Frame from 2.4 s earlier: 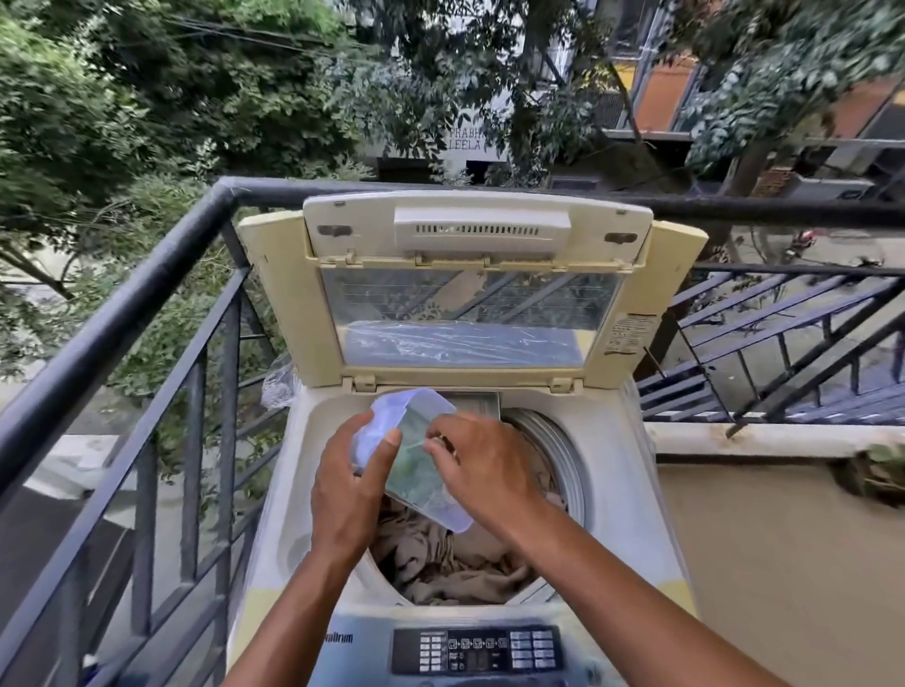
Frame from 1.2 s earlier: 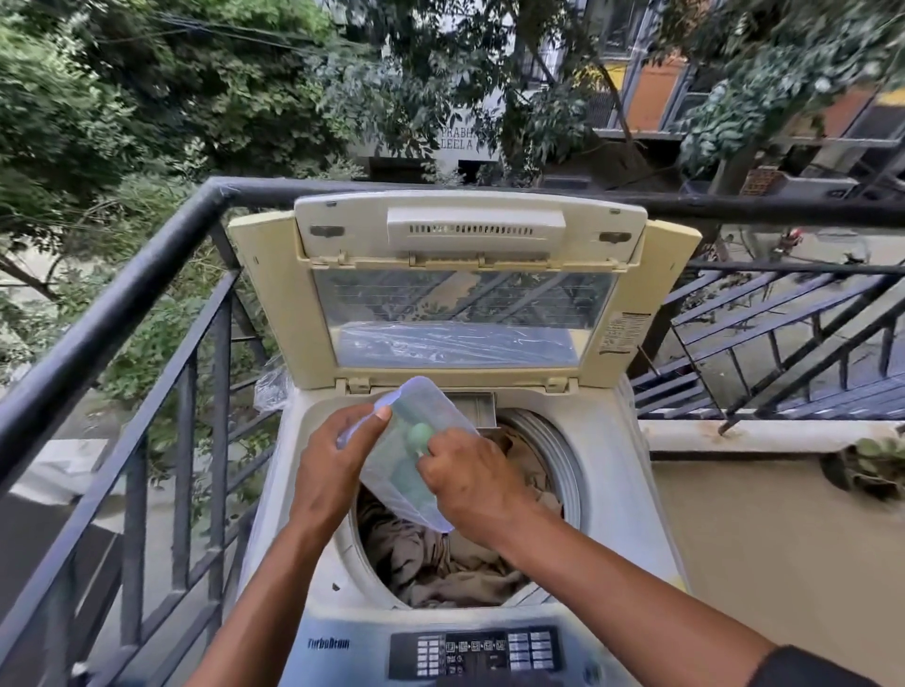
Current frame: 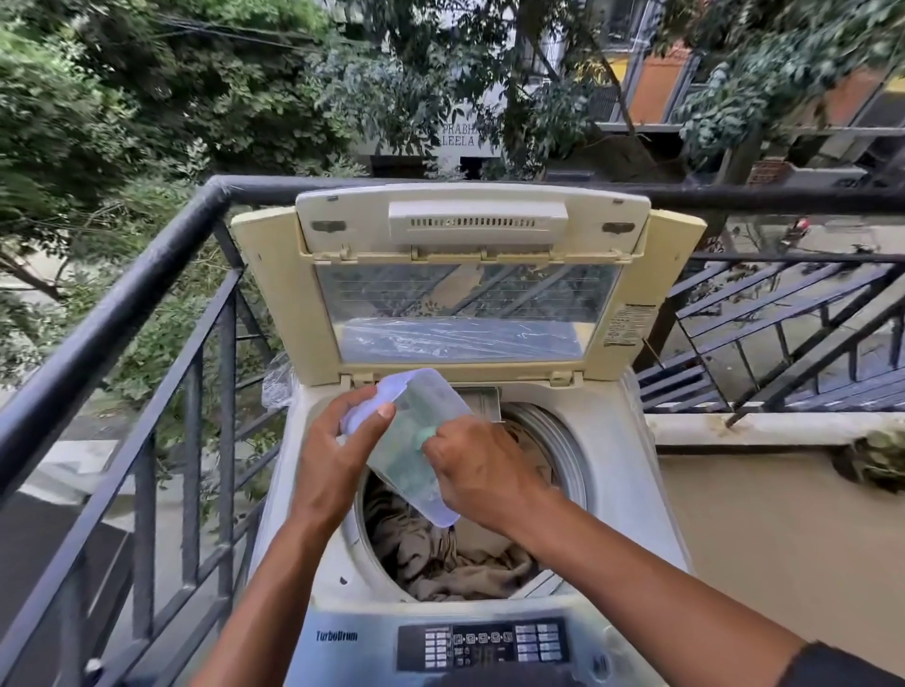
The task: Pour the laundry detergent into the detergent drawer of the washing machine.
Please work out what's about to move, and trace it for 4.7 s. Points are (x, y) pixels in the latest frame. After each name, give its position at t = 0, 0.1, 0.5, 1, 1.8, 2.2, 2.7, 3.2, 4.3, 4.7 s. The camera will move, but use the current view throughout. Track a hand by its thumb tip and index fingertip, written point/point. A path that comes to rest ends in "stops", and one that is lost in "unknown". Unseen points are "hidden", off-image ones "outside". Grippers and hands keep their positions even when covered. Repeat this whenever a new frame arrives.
small green scoop: (424, 439) (427, 435) (428, 444) (426, 466) (423, 438) (433, 439) (435, 446) (456, 409) (463, 395) (482, 393)
left hand: (386, 407)/(383, 394) (389, 407)/(385, 394) (396, 402)/(374, 385) (409, 416)/(375, 392) (382, 422)/(355, 404) (373, 422)/(359, 422) (374, 420)/(360, 422) (376, 422)/(356, 429) (389, 428)/(362, 440) (389, 430)/(363, 440)
right hand: (459, 472)/(453, 472) (459, 466)/(454, 467) (452, 468)/(455, 471) (433, 462)/(442, 479) (467, 452)/(459, 448) (479, 450)/(471, 445) (475, 442)/(468, 441) (499, 429)/(492, 420) (480, 397)/(472, 390) (502, 405)/(493, 399)

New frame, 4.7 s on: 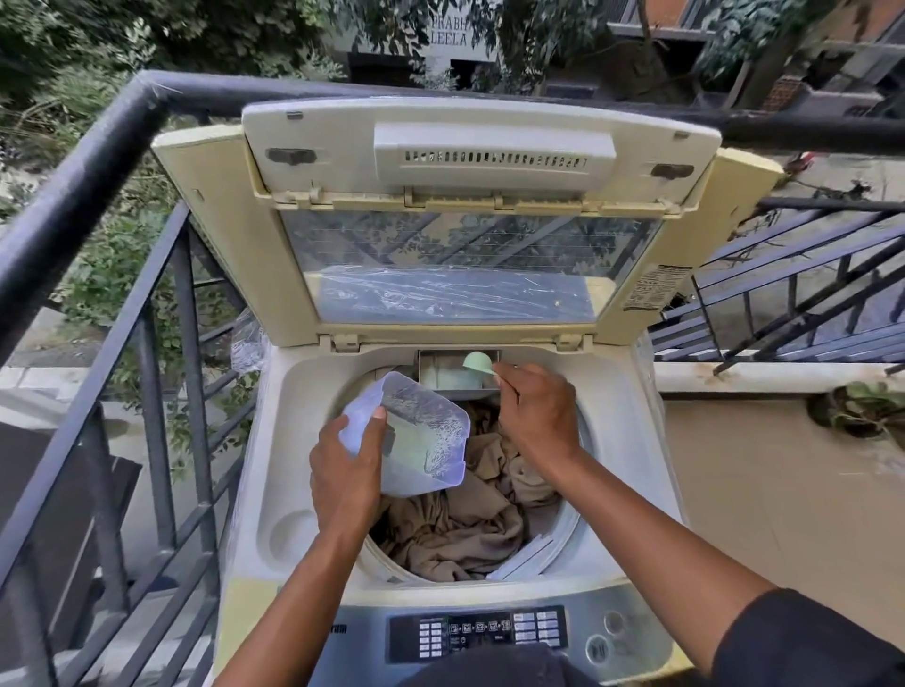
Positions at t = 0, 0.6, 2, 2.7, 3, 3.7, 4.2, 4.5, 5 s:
translucent plastic detergent tub: (407, 435) (414, 467) (412, 453) (411, 444) (410, 436) (412, 442) stops
small green scoop: (482, 364) (438, 446) (435, 475) (447, 430) (464, 381) (460, 369) (491, 371) (486, 362) (491, 357)
left hand: (376, 410)/(346, 414) (388, 435)/(374, 427) (384, 430)/(354, 402) (364, 419)/(356, 418) (363, 412)/(355, 415) (371, 419)/(361, 420) (374, 419)/(368, 421) (373, 418)/(360, 418) (373, 419)/(359, 420)
right hand: (505, 378)/(494, 370) (460, 453)/(451, 443) (457, 458)/(448, 469) (491, 443)/(483, 434) (504, 401)/(499, 391) (495, 362)/(482, 371) (523, 366)/(514, 360) (512, 375)/(499, 363) (515, 378)/(504, 361)

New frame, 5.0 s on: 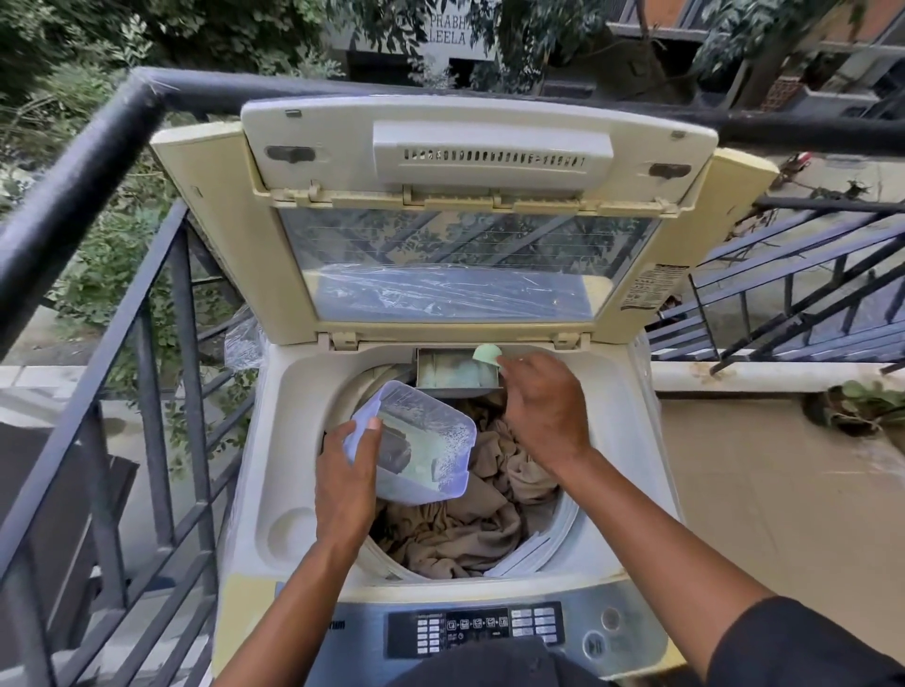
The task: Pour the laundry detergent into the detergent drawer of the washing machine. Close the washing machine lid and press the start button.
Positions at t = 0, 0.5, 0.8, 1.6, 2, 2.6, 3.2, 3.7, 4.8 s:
translucent plastic detergent tub: (412, 443) (432, 464) (453, 459) (828, 512) outside outside outside outside hidden
small green scoop: (489, 356) (429, 486) outside outside outside outside outside outside hidden
left hand: (372, 417)/(358, 418) (376, 439)/(404, 443) (387, 448)/(419, 438) (788, 498)/(783, 481) outside outside outside outside (487, 412)/(495, 415)
right hand: (514, 376)/(502, 359) (449, 460)/(443, 460) (510, 465)/(526, 423) outside/(885, 542) outside outside outside outside (571, 428)/(569, 425)

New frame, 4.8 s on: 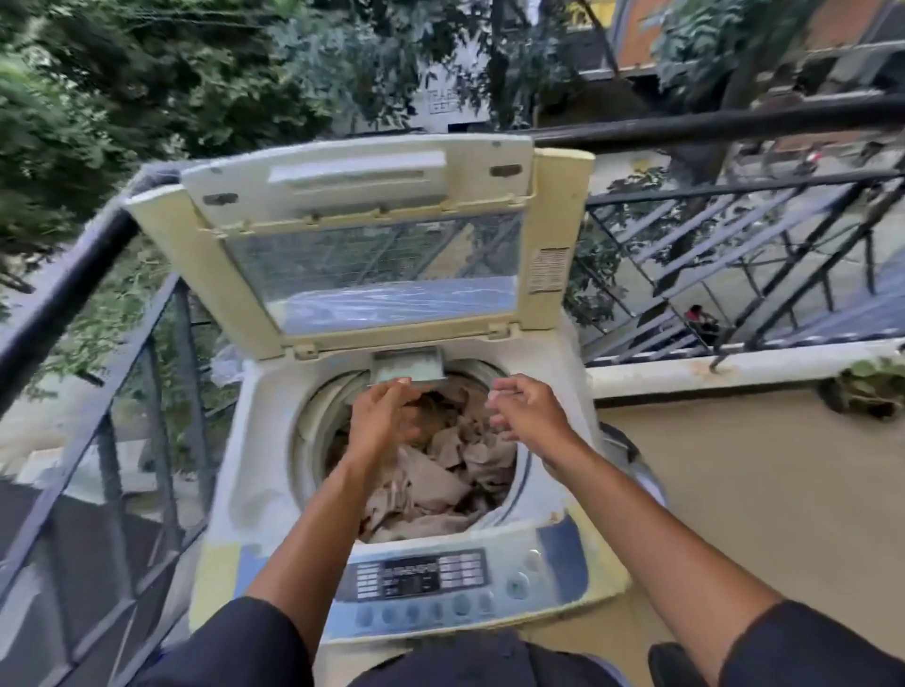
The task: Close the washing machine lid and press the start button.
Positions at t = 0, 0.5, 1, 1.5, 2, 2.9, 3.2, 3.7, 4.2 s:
folding washing machine lid: (379, 251) (379, 251) (379, 251) (379, 251) (379, 251) (411, 252) (409, 254) (395, 292) (400, 397)
left hand: (410, 385)/(419, 389) (357, 372)/(378, 396) (354, 355)/(376, 381) (354, 335)/(377, 360) (360, 350)/(382, 361) (332, 182)/(340, 152) (357, 201)/(341, 142) (344, 283)/(331, 268) (389, 543)/(372, 517)
right hand: (488, 395)/(487, 393) (439, 393)/(445, 395) (437, 381)/(434, 384) (432, 368)/(430, 359) (424, 362)/(419, 359) (380, 181)/(371, 148) (373, 183)/(377, 142) (379, 278)/(393, 254) (430, 530)/(427, 517)

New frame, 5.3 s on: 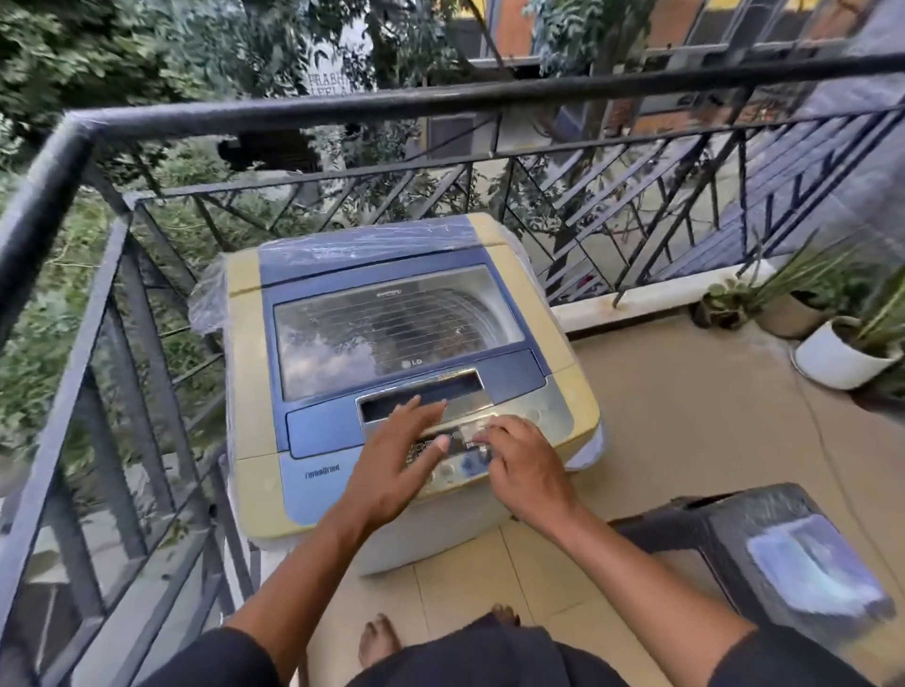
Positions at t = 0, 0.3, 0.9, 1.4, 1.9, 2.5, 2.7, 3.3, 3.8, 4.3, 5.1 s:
left hand: (443, 434)/(446, 403) (445, 397)/(469, 401) (441, 386)/(471, 403) (432, 384)/(469, 406) (426, 380)/(468, 401) (411, 377)/(455, 407) (412, 376)/(454, 406) (410, 375)/(453, 405) (412, 375)/(455, 407) (410, 367)/(454, 404) (408, 363)/(447, 402)
right hand: (504, 455)/(480, 438) (526, 464)/(523, 419) (531, 493)/(539, 412) (529, 498)/(536, 413) (526, 496)/(539, 415) (466, 522)/(451, 455) (457, 528)/(438, 462) (465, 530)/(431, 468) (474, 536)/(431, 469) (505, 509)/(482, 438) (532, 506)/(529, 426)

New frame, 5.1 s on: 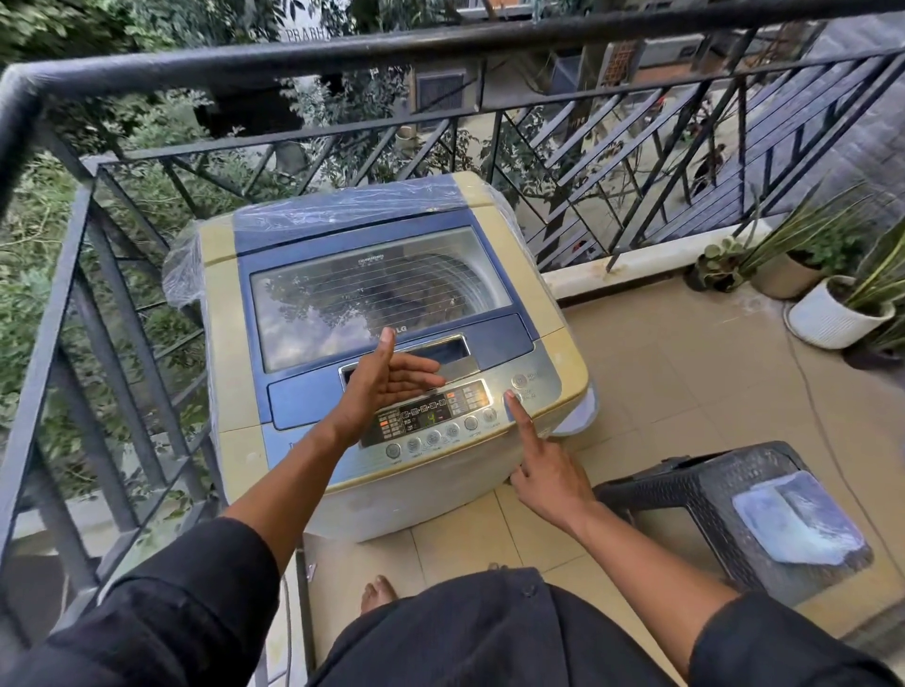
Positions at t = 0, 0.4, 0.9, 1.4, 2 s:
left hand: (390, 331)/(433, 370) (394, 332)/(437, 371) (387, 337)/(433, 371) (401, 346)/(428, 365) (390, 339)/(387, 347)
right hand: (521, 471)/(517, 392) (533, 466)/(519, 390) (524, 458)/(518, 390) (511, 392)/(511, 395) (431, 303)/(437, 288)

